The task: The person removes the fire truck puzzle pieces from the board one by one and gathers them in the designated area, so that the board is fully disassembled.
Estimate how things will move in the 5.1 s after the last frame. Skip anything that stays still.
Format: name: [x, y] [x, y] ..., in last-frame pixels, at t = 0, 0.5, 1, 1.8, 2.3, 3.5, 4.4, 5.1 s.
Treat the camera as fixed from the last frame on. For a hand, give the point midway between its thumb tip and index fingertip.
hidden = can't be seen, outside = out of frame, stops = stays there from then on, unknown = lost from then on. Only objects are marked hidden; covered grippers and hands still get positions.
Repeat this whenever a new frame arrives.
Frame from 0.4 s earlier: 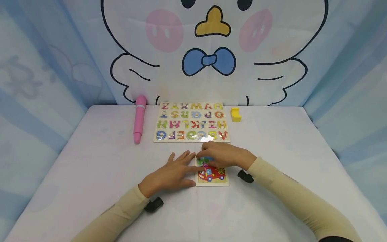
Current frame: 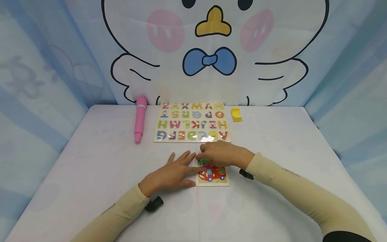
green tree and sky corner puzzle piece: [202, 161] [202, 162] [201, 162] [201, 158] [201, 158] [234, 152] hidden hidden
right hand: [204, 163] [203, 162] [199, 162] [201, 159] [201, 159] [234, 151] [220, 154] [209, 161]

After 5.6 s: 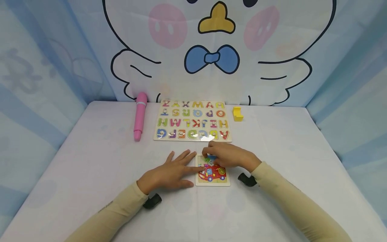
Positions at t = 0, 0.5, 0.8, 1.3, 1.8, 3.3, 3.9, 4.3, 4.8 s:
sky and ladder edge puzzle piece: [210, 159] [211, 159] [211, 159] [211, 158] [223, 148] [247, 152] hidden hidden hidden
right hand: [209, 160] [210, 161] [209, 160] [210, 158] [223, 148] [245, 151] [234, 152] [217, 162] [216, 162]

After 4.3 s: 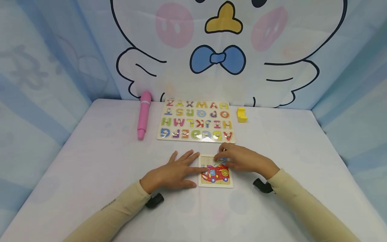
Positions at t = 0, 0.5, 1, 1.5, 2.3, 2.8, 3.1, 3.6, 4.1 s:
blue and red ladder corner puzzle piece: [223, 161] [223, 160] [223, 159] [226, 156] [265, 155] stops
right hand: [220, 164] [220, 163] [222, 161] [225, 159] [268, 154] [265, 154] stops

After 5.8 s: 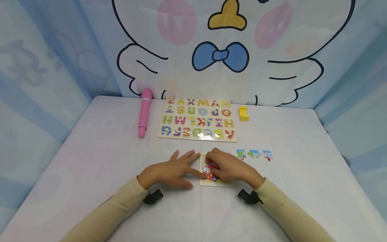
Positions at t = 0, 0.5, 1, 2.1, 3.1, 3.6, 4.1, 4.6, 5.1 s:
fire truck windshield puzzle piece: [207, 169] [208, 168] [227, 161] [244, 166] hidden hidden hidden hidden hidden
right hand: [210, 167] [209, 166] [230, 158] [245, 163] [232, 163] [216, 170] stops

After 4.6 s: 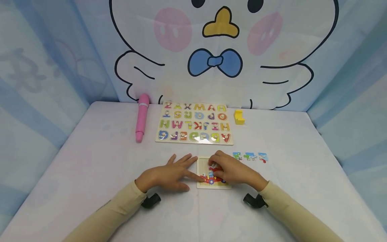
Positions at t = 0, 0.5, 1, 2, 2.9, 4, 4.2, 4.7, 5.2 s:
red and blue truck window puzzle piece: [213, 171] [213, 171] [213, 171] [255, 169] [254, 170] [254, 172] hidden hidden hidden
right hand: [212, 169] [211, 170] [213, 167] [257, 165] [252, 165] [246, 163] [232, 166] [218, 173] [219, 172]

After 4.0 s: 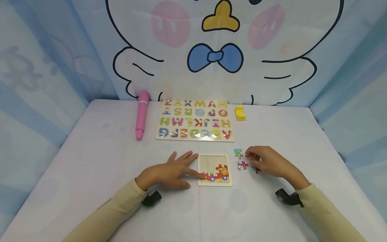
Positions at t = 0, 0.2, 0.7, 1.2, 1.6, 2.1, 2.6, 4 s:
red and yellow hose reel puzzle piece: hidden hidden [223, 170] [222, 170] [222, 169] [223, 169] [223, 169] [236, 159]
right hand: [247, 160] [233, 163] [220, 170] [220, 169] [220, 170] [221, 168] [222, 167] [236, 156]

